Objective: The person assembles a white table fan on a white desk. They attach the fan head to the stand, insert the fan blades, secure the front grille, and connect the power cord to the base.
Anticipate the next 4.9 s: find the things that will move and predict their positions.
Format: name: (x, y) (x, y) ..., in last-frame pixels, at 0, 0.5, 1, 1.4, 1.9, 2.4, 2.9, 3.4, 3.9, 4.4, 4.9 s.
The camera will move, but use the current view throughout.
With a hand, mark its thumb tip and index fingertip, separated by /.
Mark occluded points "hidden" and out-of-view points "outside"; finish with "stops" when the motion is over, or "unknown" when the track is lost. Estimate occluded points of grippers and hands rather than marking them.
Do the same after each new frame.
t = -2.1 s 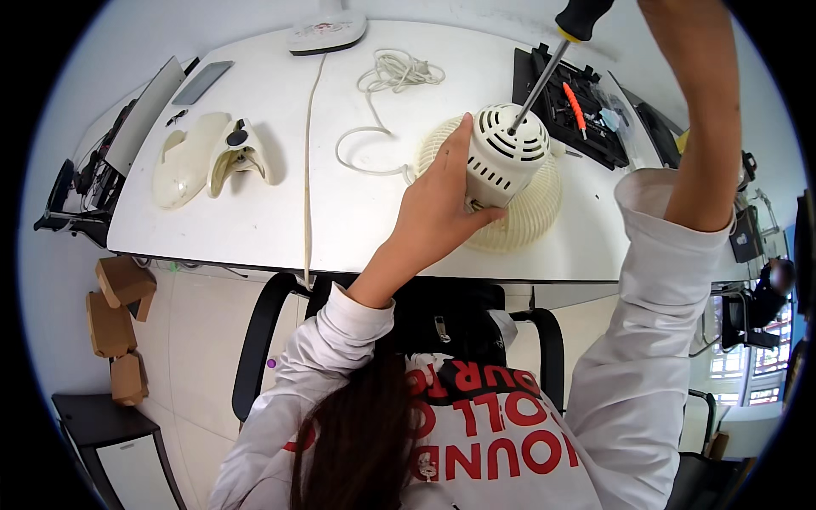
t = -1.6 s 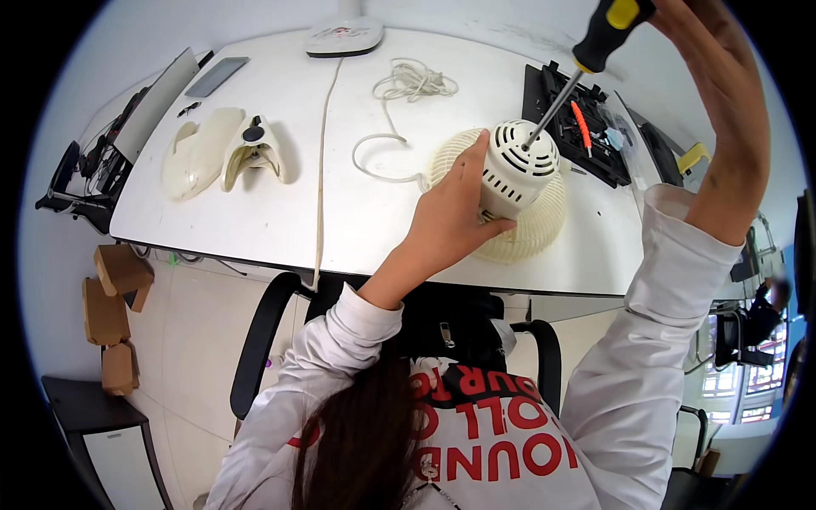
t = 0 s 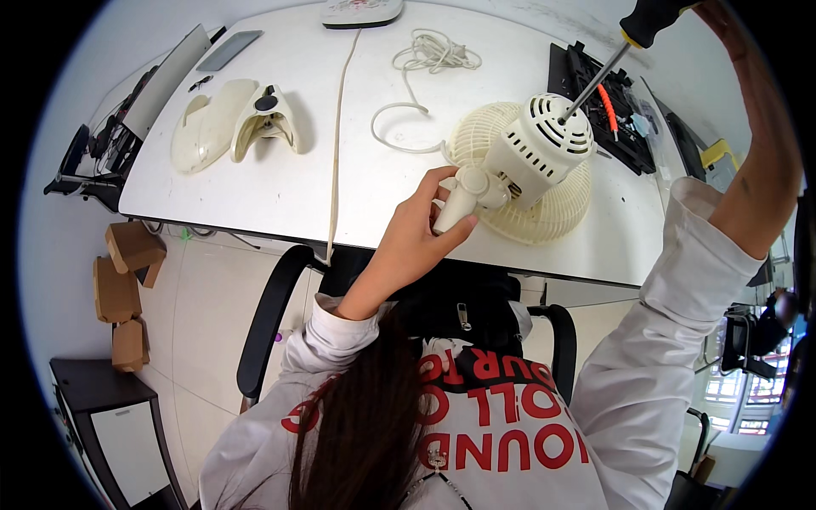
white fan head with motor and grille: (529, 163) (529, 163) (533, 163) (531, 163) (527, 161) (527, 162) (524, 163) (485, 142) stops
black and yellow screwdriver: hidden hidden (638, 39) (630, 36) (616, 24) (572, 10) (639, 150) (585, 187) (571, 176) (561, 184) (561, 184)
left hand: (471, 223)/(459, 173) (471, 223)/(467, 171) (477, 232)/(474, 177) (479, 228)/(470, 175) (472, 221)/(465, 174) (461, 216)/(455, 172) (471, 196)/(468, 175) (435, 181)/(429, 161) (440, 188)/(430, 159) (440, 189)/(421, 161) (442, 192)/(423, 161)

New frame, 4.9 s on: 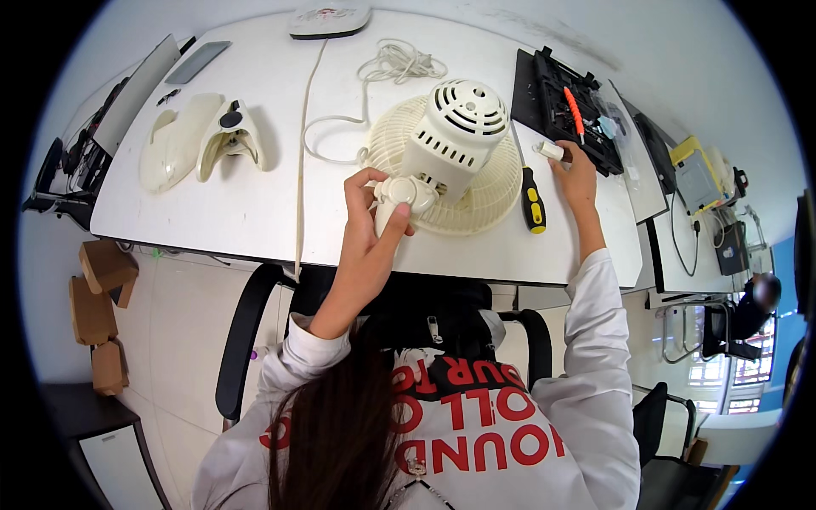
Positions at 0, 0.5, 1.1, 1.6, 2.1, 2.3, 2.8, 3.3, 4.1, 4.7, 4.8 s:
short white plastic connector tube: (551, 150) (557, 139) (445, 130) (461, 122) (535, 97) (539, 107) (504, 118) (435, 119) (327, 138) (303, 129) (290, 126)
white clamp base with black pivot: (232, 135) (232, 135) (232, 135) (232, 135) (231, 134) (229, 140) (241, 147) (240, 149) (226, 159) (253, 158) (258, 157)
left hand: (407, 206)/(387, 175) (408, 210)/(385, 174) (253, 158)/(228, 132) (219, 174)/(203, 155) (208, 172)/(200, 151) (206, 177)/(199, 154) (206, 168)/(216, 137) (231, 157)/(205, 141) (248, 197)/(201, 148) (207, 195)/(262, 159) (211, 196)/(268, 156)
right hand: (552, 161)/(559, 143) (564, 158)/(562, 126) (489, 151)/(461, 98) (499, 144)/(474, 97) (551, 121)/(541, 75) (555, 129)/(543, 85) (526, 140)/(511, 94) (466, 137)/(445, 91) (381, 149)/(346, 102) (358, 141)/(325, 95) (347, 137)/(316, 88)

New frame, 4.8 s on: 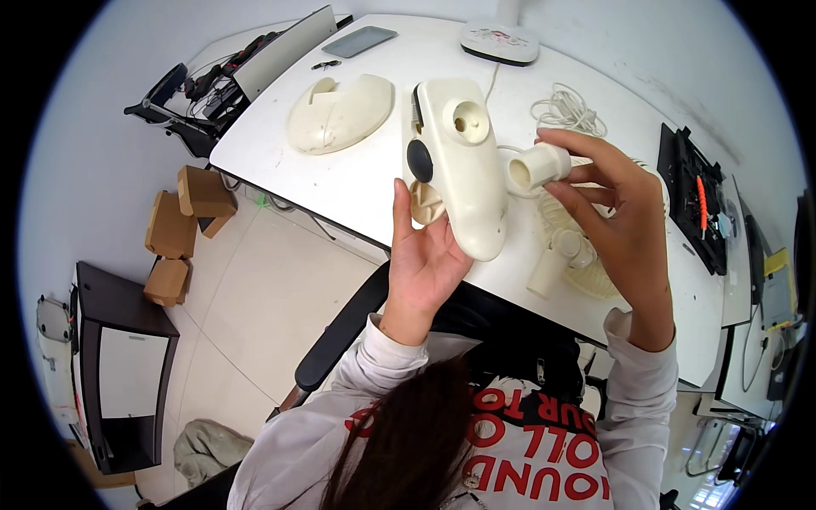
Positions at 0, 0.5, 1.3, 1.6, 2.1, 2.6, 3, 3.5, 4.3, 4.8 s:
short white plastic connector tube: (538, 167) (541, 148) (534, 214) (532, 210) (534, 217) (532, 205) (589, 144) (568, 184) (550, 239) (556, 268)
white clamp base with black pivot: (454, 166) (481, 176) (500, 252) (497, 249) (501, 260) (500, 259) (486, 243) (493, 254) (494, 264) (492, 289)
left hand: (386, 183)/(452, 166) (406, 206)/(461, 180) (498, 311)/(501, 225) (490, 307)/(496, 220) (479, 318)/(504, 226) (472, 318)/(499, 222) (443, 296)/(469, 226) (455, 307)/(475, 224) (467, 323)/(490, 221) (453, 322)/(497, 256)
right hand: (559, 188)/(548, 133) (566, 170)/(545, 119) (560, 243)/(540, 188) (553, 243)/(532, 183) (542, 261)/(533, 183) (548, 230)/(570, 166) (630, 136)/(558, 116) (592, 172)/(544, 137) (553, 272)/(546, 219) (556, 301)/(552, 249)

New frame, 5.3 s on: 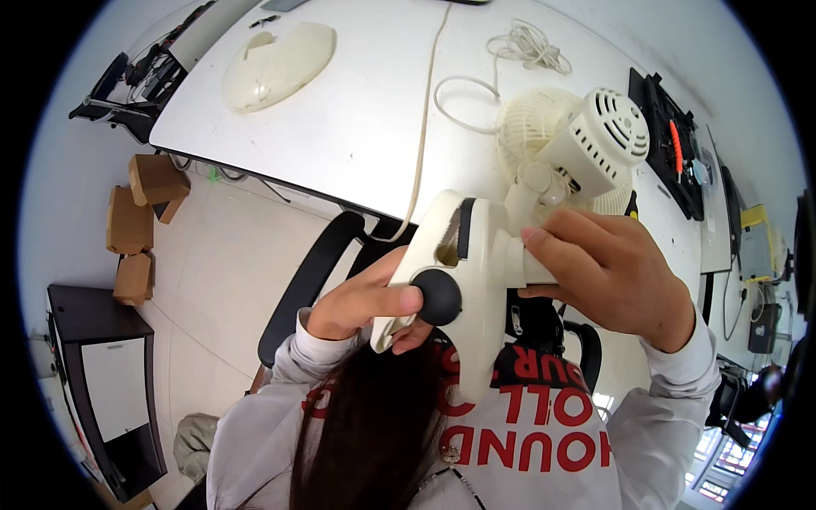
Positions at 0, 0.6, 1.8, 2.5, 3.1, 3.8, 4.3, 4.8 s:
short white plastic connector tube: (533, 261) (542, 301) hidden hidden (533, 344) (515, 347) (515, 356) (534, 325)
white clamp base with black pivot: (456, 283) (473, 324) (518, 312) (506, 308) (471, 323) (468, 327) (468, 330) (470, 307)
left hand: (415, 295)/(460, 255) (439, 293)/(484, 339) (505, 376)/(496, 278) (508, 350)/(482, 306) (469, 379)/(485, 305) (489, 385)/(483, 309) (483, 397)/(485, 310) (492, 369)/(489, 273)
right hand: (533, 277)/(532, 248) (555, 292)/(549, 297) (561, 333)/(573, 274) (569, 329)/(563, 269) (542, 352)/(528, 312) (521, 354)/(526, 316) (498, 388)/(504, 323) (517, 353)/(521, 302)

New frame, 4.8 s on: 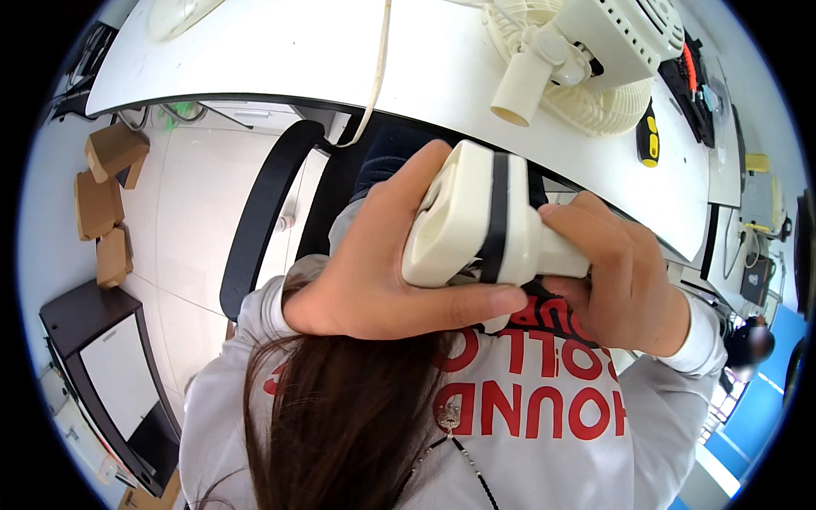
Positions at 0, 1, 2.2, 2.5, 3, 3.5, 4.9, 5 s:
short white plastic connector tube: (557, 246) hidden (214, 20) (240, 3) (258, 35) (248, 40) (232, 30) (234, 28)
white clamp base with black pivot: (469, 222) (479, 244) (293, 26) outside outside outside outside outside
left hand: (507, 314)/(492, 172) (491, 284)/(456, 220) (263, 59)/(242, 39) (282, 23)/(251, 25) (302, 50)/(258, 23) (297, 42)/(259, 21) (278, 37)/(235, 23) (280, 37)/(237, 23)
right hand: (533, 281)/(542, 214) (595, 234)/(568, 184) (661, 202)/(703, 153) (619, 171)/(656, 128) (573, 146)/(624, 108) (622, 132)/(682, 98) unknown

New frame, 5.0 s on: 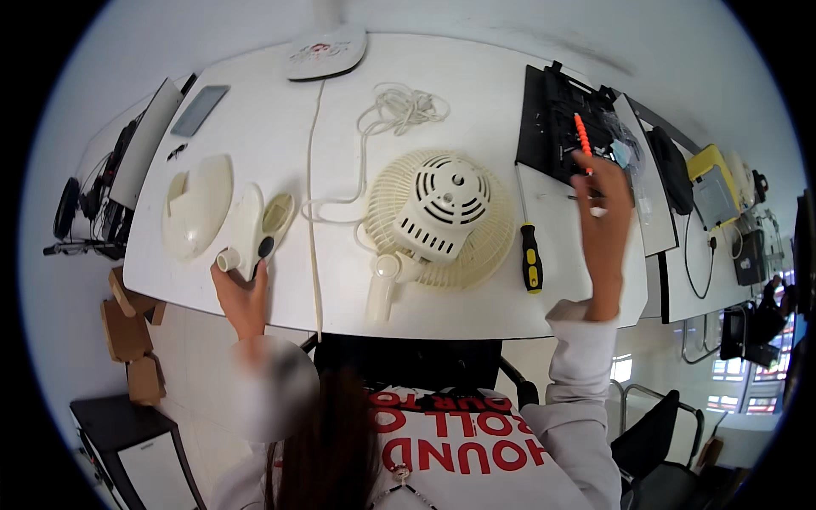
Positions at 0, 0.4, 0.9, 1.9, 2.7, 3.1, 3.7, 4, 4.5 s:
white fan head with motor and grille: (440, 217) (440, 217) (440, 217) (460, 201) (431, 126) (289, 93) (191, 177) (182, 186) (176, 204)
white clamp base with black pivot: (256, 229) (259, 230) (238, 251) stops
left hand: (261, 263)/(230, 252) (273, 261)/(238, 249) (265, 281)/(226, 266) (399, 286)/(385, 252) (352, 246)/(319, 204) (250, 223)/(247, 163) (216, 255)/(214, 222) (216, 257)/(213, 227) (217, 250)/(213, 226)
right hand: (587, 186)/(587, 161) (552, 205)/(550, 185) (528, 246)/(536, 206) (541, 238)/(521, 210) (542, 205)/(558, 153) (341, 161)/(401, 77) (199, 216)/(221, 141) (190, 235)/(197, 160) (181, 263)/(178, 177)

